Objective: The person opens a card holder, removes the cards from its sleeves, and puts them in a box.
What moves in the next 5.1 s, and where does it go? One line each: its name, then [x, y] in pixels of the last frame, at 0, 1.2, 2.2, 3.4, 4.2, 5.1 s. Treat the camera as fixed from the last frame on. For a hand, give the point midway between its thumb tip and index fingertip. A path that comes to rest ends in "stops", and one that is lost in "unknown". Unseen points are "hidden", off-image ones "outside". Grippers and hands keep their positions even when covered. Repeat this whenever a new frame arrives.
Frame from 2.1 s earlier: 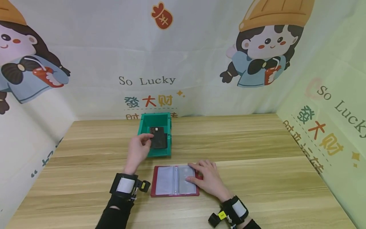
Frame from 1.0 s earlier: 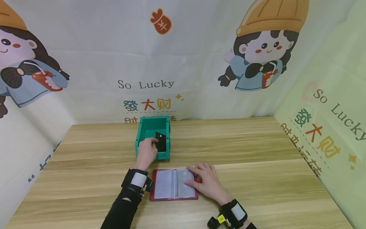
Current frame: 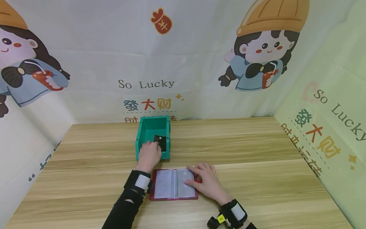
left hand: [156, 143] [169, 161] [172, 172] [176, 172] [163, 170] [167, 175]

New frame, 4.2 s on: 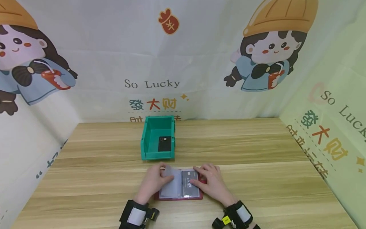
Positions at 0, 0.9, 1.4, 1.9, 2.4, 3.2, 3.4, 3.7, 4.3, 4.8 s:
black VIP card: [190, 183] [190, 183] [190, 183] [190, 183] [189, 183] [189, 184] [189, 184] [189, 183] [184, 183] [180, 182]
left hand: [168, 169] [171, 175] [176, 174] [175, 173] [177, 172] [178, 174] [178, 174] [178, 174] [175, 173] [171, 172]

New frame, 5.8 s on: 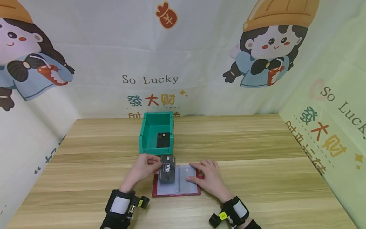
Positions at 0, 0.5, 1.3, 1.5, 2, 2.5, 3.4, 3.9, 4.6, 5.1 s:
black VIP card: [167, 169] [162, 154] [160, 139] [161, 137] [163, 137] stops
left hand: [158, 160] [153, 147] [152, 135] [153, 134] [155, 133] [157, 135] [161, 142] [167, 143] [174, 169] [174, 168]

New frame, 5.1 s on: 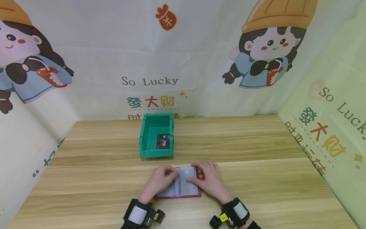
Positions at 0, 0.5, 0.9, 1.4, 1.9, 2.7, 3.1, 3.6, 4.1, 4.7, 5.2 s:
left hand: [174, 170] [175, 169] [181, 168] [174, 168] [164, 167] [168, 172] [171, 172] [172, 171] [175, 170] stops

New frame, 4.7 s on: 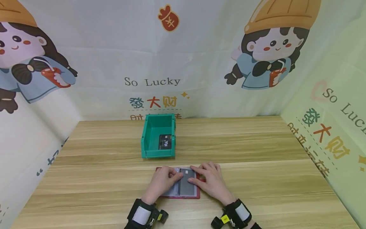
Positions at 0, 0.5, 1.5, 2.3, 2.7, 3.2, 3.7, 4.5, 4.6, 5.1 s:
plain black chip card: [187, 182] [185, 182] [180, 181] [171, 175] [166, 162] [164, 148] [162, 141] [165, 139] stops
left hand: [177, 173] [177, 172] [172, 171] [163, 166] [157, 155] [152, 141] [153, 136] [158, 137] [158, 137] [162, 139]

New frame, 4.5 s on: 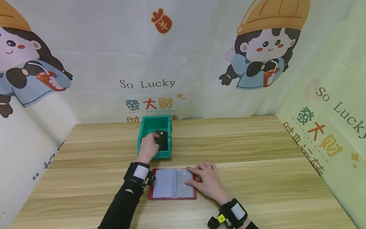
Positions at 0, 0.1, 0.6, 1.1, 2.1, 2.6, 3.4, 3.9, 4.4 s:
left hand: [154, 138] [155, 138] [158, 141] [158, 142] [157, 141] [169, 166] [171, 171] stops

